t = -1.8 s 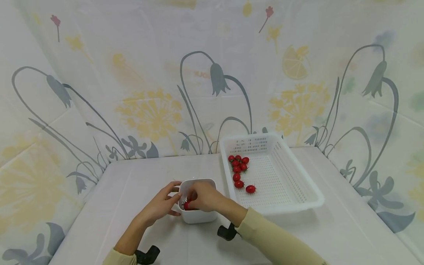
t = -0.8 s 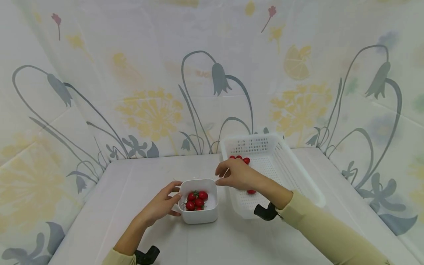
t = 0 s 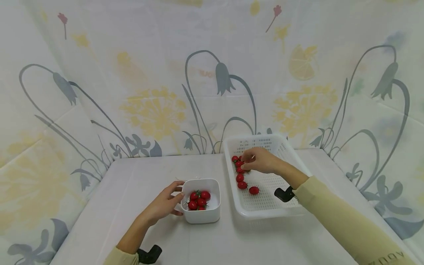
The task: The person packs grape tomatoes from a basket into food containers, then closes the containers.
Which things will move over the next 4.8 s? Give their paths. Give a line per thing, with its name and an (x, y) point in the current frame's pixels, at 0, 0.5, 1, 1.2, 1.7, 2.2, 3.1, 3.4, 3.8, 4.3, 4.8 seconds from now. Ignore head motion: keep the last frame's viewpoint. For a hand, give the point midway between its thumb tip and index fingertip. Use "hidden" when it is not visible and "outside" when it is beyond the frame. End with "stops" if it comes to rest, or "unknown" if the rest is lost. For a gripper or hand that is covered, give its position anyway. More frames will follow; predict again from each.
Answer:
red grape tomato: (246, 169) (246, 169) (246, 169) (246, 169) (248, 172) (248, 172) (249, 167) (248, 166) (247, 165) (244, 165) (234, 169)
right hand: (243, 165) (251, 162) (251, 168) (250, 169) (249, 172) (248, 171) (249, 166) (249, 165) (248, 165) (245, 165) (236, 169)

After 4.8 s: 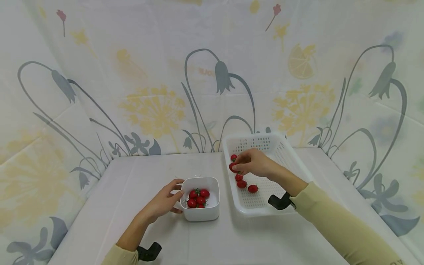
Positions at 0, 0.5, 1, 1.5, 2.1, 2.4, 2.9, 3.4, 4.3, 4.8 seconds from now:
red grape tomato: (233, 167) (224, 174) (209, 179) (194, 187) (190, 196) stops
right hand: (235, 168) (226, 174) (211, 180) (197, 187) (192, 196) (192, 196) (190, 195) (191, 189) (239, 162) (250, 171)

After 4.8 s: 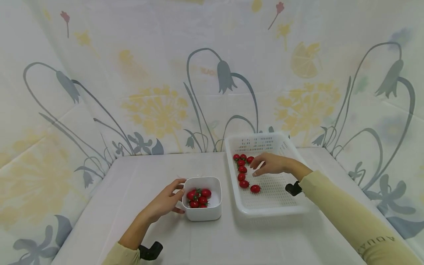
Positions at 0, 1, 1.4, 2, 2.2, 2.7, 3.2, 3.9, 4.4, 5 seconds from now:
red grape tomato: (255, 188) (254, 188) (251, 188) (250, 182) (250, 176) (250, 164) (249, 160) (242, 166) (228, 178) (211, 186)
right hand: (253, 171) (254, 188) (251, 188) (250, 180) (250, 175) (251, 163) (249, 159) (243, 166) (229, 178) (213, 186)

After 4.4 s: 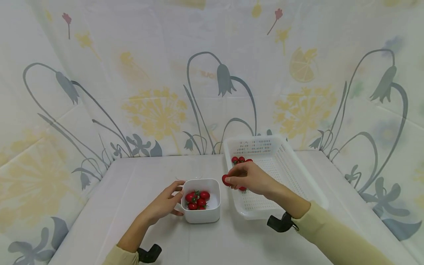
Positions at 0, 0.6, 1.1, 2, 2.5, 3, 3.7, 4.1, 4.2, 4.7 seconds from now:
red grape tomato: (227, 180) (210, 188) (200, 190) (194, 198) hidden hidden (190, 206) stops
right hand: (228, 180) (212, 188) (201, 190) (191, 201) (190, 206) (189, 205) (202, 192) (220, 176) (226, 172) (242, 169)

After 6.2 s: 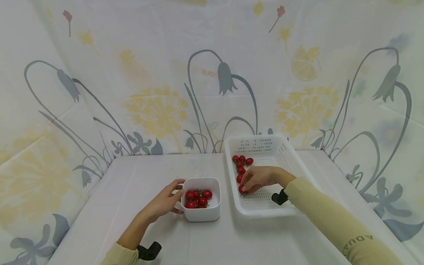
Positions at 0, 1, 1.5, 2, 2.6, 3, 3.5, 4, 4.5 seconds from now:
red grape tomato: (242, 188) (244, 179) (243, 174) (240, 169) (235, 167) (227, 167) (219, 170) (205, 180) (199, 191)
right hand: (244, 188) (244, 177) (243, 173) (241, 168) (236, 167) (229, 167) (219, 170) (205, 181) (200, 191)

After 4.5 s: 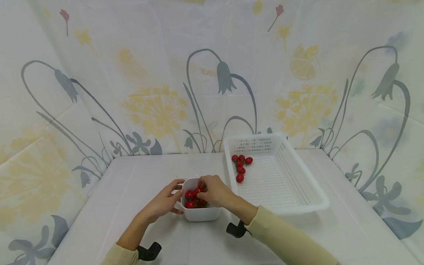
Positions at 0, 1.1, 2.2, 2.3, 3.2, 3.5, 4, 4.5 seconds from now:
right hand: (199, 191) (198, 194) (215, 185) (218, 181) (246, 168) (246, 173) (239, 177) (239, 172)

